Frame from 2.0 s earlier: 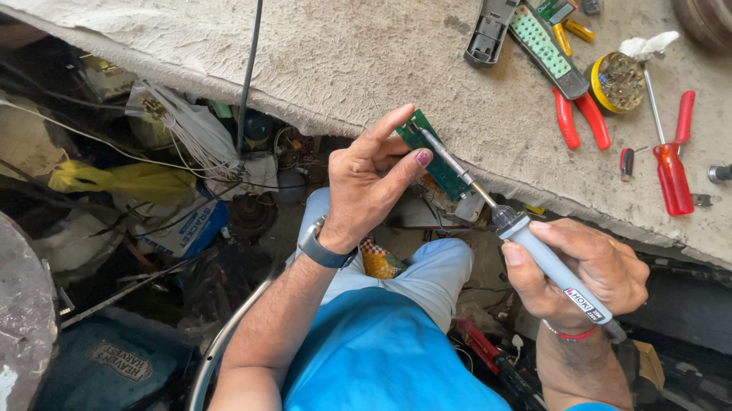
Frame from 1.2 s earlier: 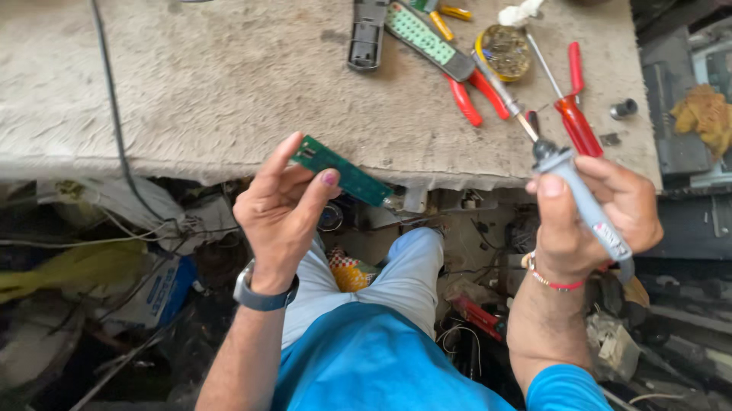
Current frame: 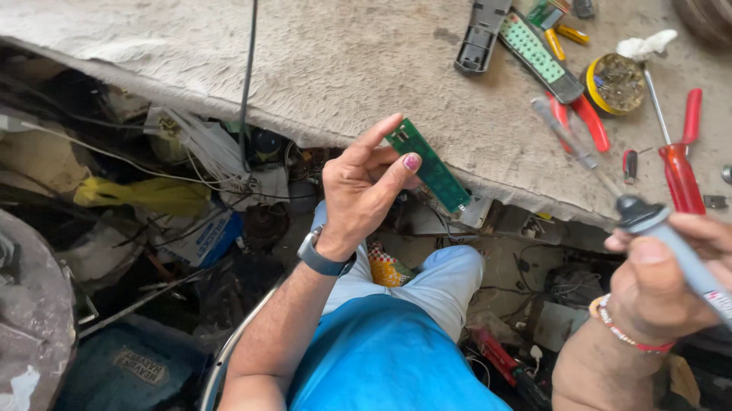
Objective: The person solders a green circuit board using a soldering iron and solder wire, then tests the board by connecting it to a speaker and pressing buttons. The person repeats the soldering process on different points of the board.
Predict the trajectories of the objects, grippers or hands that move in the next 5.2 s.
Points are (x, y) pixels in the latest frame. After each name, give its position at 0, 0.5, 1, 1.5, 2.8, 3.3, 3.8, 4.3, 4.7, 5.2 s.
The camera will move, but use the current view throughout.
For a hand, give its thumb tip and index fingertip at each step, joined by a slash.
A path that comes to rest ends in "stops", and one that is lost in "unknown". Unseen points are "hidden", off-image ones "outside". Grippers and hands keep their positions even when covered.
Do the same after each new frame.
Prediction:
green circuit board: (430, 167) (428, 163) (428, 169) (497, 175) (603, 155) (611, 153) (610, 151) (605, 153) stops
grey-handled soldering iron: (646, 220) (516, 219) (529, 212) (571, 172) (655, 169) (664, 169) (660, 166) stops
left hand: (414, 163)/(399, 117) (411, 159)/(396, 115) (411, 164)/(394, 117) (482, 175)/(460, 109) unknown
right hand: (654, 239)/(676, 215) (523, 230)/(546, 215) (537, 225)/(564, 209) (483, 215)/(563, 182) (576, 173)/(645, 170) (584, 169)/(659, 165) (584, 166)/(658, 160) (576, 168)/(650, 160) stops

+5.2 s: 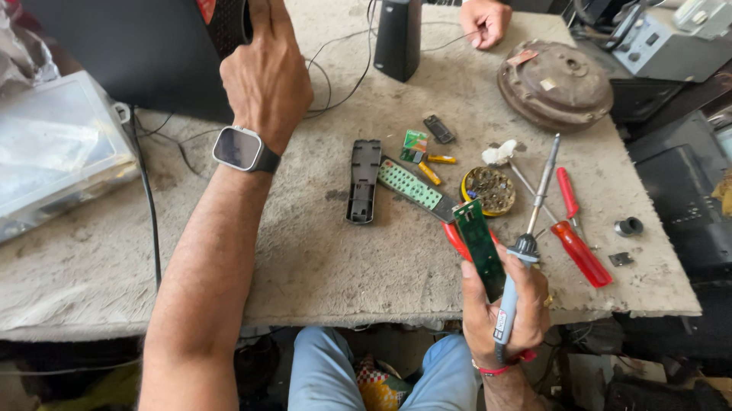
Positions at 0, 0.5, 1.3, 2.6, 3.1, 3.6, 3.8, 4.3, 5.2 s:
left hand: (282, 57)/outside (278, 55)/outside (371, 86)/(405, 72) unknown

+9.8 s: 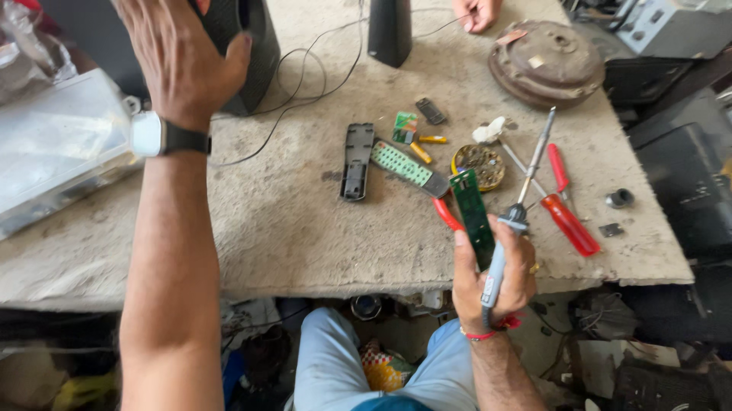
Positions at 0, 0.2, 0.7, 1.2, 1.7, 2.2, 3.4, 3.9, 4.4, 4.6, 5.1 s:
left hand: (234, 48)/outside (260, 94)/(168, 21) (263, 97)/(163, 32) (280, 64)/outside (282, 45)/outside (310, 51)/outside (356, 85)/(371, 36) outside/(475, 20) (398, 114)/(398, 134) (372, 144)/(375, 161) (368, 149)/(374, 164)

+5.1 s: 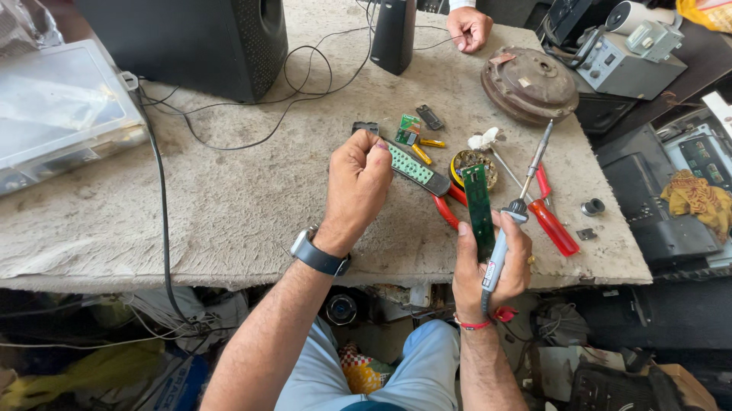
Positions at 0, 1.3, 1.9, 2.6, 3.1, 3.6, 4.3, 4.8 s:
green circuit board: (479, 211) (483, 215) (484, 208) (459, 234) (385, 251) (361, 280) (368, 277) (364, 273)
grey-handled soldering iron: (514, 215) (520, 221) (520, 210) (499, 237) (460, 268) (501, 288) (440, 333) (422, 335)
left hand: (384, 144)/(388, 159) (395, 57)/(382, 42) (406, 347)/(406, 346) (424, 294)/(413, 273) (381, 260)/(387, 262) (362, 283)/(365, 274) (361, 268)/(363, 281) (357, 268)/(362, 275)
right hand: (465, 226)/(504, 214) (467, 231)/(508, 220) (468, 227)/(509, 214) (442, 248)/(487, 238) (403, 309)/(449, 277) (492, 312)/(528, 286) (437, 346)/(456, 333) (420, 346)/(440, 336)

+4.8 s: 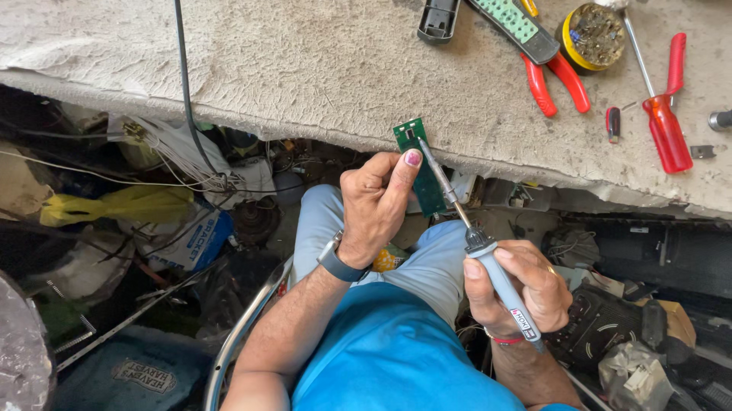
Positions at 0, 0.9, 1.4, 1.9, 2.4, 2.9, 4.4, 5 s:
grey-handled soldering iron: (482, 248) (475, 245) (472, 247) (473, 246) (475, 244) (477, 241) (529, 243) hidden
left hand: (415, 158)/(416, 169) (416, 156)/(418, 167) (417, 157)/(418, 168) (415, 157)/(417, 167) (416, 157)/(418, 168) (417, 158)/(419, 168) (425, 163)/(421, 174) outside
right hand: (475, 259)/(505, 253) (468, 257)/(496, 251) (463, 256)/(496, 250) (464, 258)/(495, 251) (469, 253)/(499, 249) (471, 253)/(500, 247) (516, 259)/(561, 248) outside

